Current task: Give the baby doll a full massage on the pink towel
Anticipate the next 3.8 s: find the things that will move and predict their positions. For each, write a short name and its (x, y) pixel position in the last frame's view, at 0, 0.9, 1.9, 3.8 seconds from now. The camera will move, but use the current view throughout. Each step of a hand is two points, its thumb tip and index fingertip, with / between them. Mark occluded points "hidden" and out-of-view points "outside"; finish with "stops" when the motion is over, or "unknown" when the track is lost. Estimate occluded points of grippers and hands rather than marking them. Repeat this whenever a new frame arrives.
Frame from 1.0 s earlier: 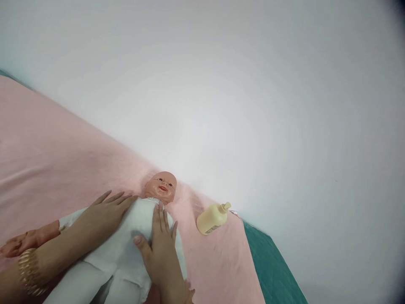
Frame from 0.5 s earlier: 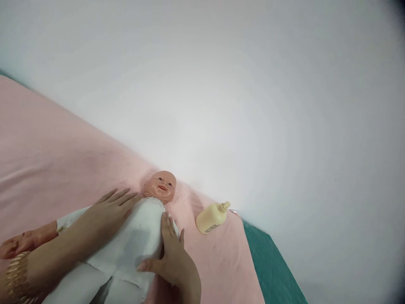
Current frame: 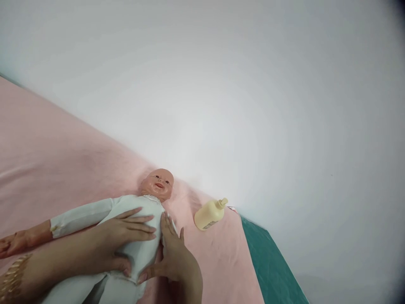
right hand: (135, 284)/(165, 215) (81, 288)/(103, 231) (133, 273)/(163, 213) (199, 269)/(198, 256)

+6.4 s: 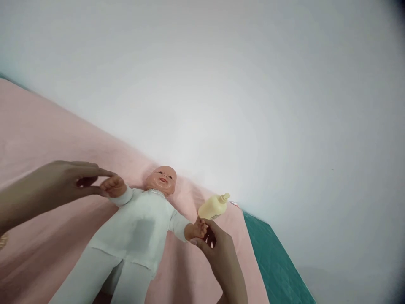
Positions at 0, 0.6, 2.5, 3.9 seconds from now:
left hand: (114, 190)/(114, 184) (127, 233)/(132, 241) (130, 225)/(133, 233) (66, 180)/(56, 181)
right hand: (195, 240)/(194, 225) (143, 260)/(151, 233) (155, 250)/(155, 231) (208, 255)/(207, 246)

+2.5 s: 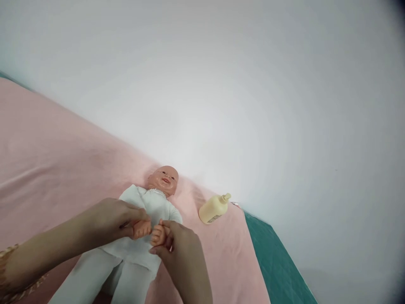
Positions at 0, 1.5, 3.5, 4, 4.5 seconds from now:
left hand: (130, 225)/(134, 233) (67, 180)/(57, 181) (59, 193)/(52, 192) (100, 183)/(89, 177) (130, 230)/(131, 236)
right hand: (155, 251)/(156, 232) (209, 256)/(208, 247) (205, 258)/(206, 249) (199, 245)/(202, 239) (149, 248)/(152, 237)

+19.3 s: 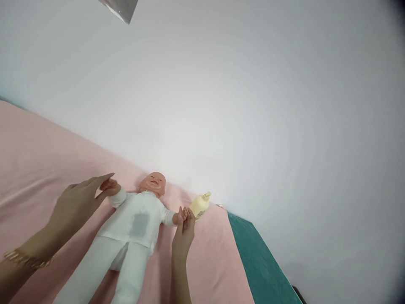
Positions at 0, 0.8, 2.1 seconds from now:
right hand: (182, 216)/(186, 208) (173, 187)/(169, 191) unknown

